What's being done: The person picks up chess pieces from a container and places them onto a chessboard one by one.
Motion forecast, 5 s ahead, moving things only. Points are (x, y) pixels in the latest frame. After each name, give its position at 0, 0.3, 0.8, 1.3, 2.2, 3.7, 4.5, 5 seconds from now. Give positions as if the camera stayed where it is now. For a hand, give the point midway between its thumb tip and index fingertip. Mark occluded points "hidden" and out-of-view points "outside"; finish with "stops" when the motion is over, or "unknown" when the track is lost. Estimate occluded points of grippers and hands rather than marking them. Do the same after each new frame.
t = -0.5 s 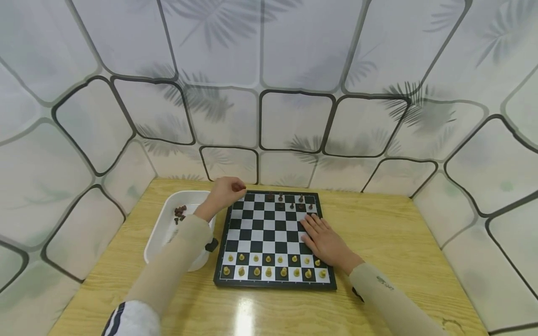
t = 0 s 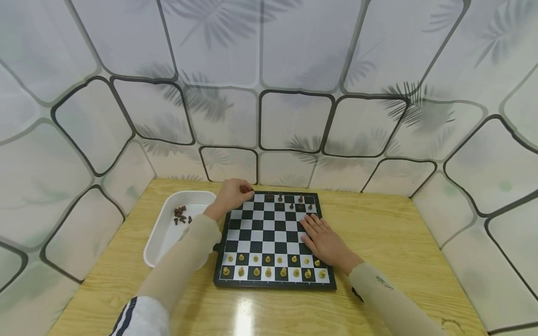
dark brown chess pawn: (248, 189) (255, 191) (263, 196) (268, 200) (269, 203) stops
left hand: (254, 192) (260, 197) (267, 201) (272, 204) (272, 205) (264, 196) (219, 188) (203, 196)

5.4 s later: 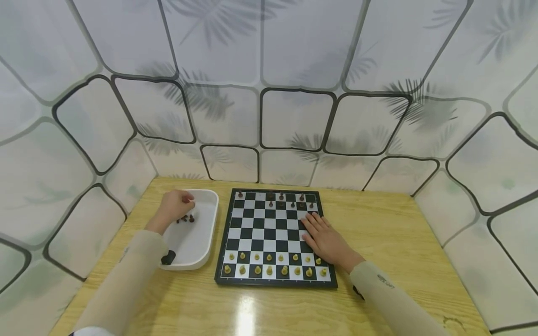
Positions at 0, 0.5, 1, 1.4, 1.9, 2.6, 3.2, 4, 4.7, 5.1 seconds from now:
dark brown chess knight: hidden hidden hidden hidden hidden (189, 208) (189, 204) (191, 197) (210, 186) (226, 183)
left hand: (194, 200) (191, 203) (191, 206) (192, 209) (192, 212) (192, 212) (191, 208) (194, 198) (214, 188) (231, 186)

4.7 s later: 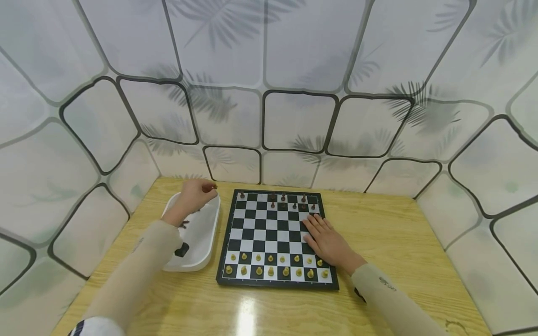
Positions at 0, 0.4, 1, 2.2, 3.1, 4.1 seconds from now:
dark brown chess knight: (213, 187) (228, 184) (240, 184) (247, 189) (248, 193) (249, 193)
left hand: (217, 189) (233, 187) (245, 187) (252, 189) (253, 192) (253, 194)

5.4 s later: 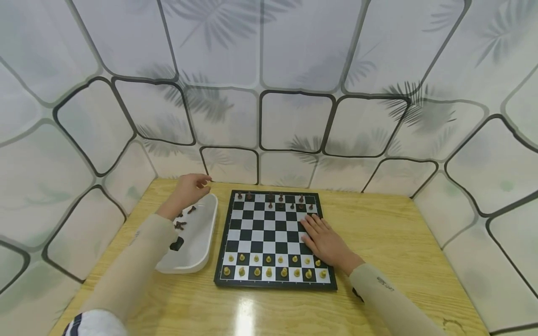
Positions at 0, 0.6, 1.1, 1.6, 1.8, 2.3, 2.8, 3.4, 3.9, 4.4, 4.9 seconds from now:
dark brown chess bishop: (192, 209) (192, 209) (192, 209) (192, 209) (192, 208) (194, 211) (197, 214) (198, 212) (198, 203) (207, 193) (219, 188)
left hand: (211, 183) (197, 196) (194, 202) (194, 206) (195, 208) (194, 209) (196, 212) (197, 213) (200, 203) (209, 195) (222, 190)

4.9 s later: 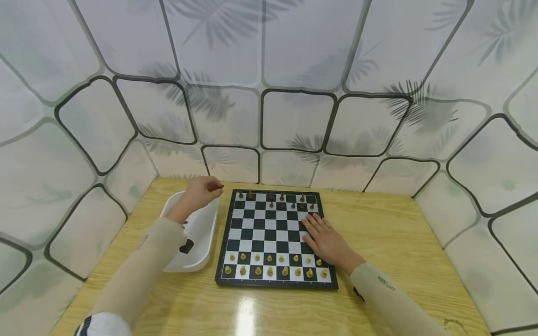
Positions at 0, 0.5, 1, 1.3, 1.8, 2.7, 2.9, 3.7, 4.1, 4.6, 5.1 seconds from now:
dark brown chess bishop: (220, 187) (233, 185) (239, 184) (243, 183) (250, 186) (257, 190) stops
left hand: (223, 189) (235, 187) (242, 186) (248, 187) (256, 190) (262, 192) stops

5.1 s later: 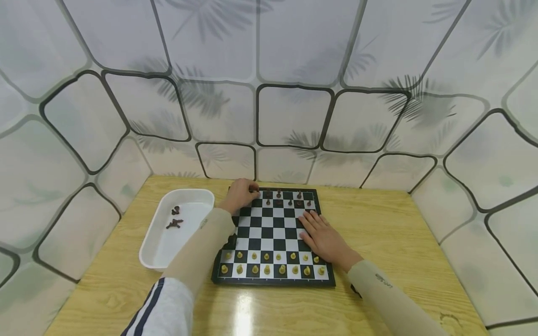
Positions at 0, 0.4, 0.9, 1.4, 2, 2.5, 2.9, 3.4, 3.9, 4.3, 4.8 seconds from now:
small dark brown chess piece: hidden hidden hidden hidden hidden hidden hidden (179, 223) (182, 223) (187, 222) (191, 217)
left hand: (259, 192) (252, 182) (225, 178) (197, 187) (187, 201) (184, 207) (183, 211) (183, 213) (185, 217) (189, 218) (190, 220)

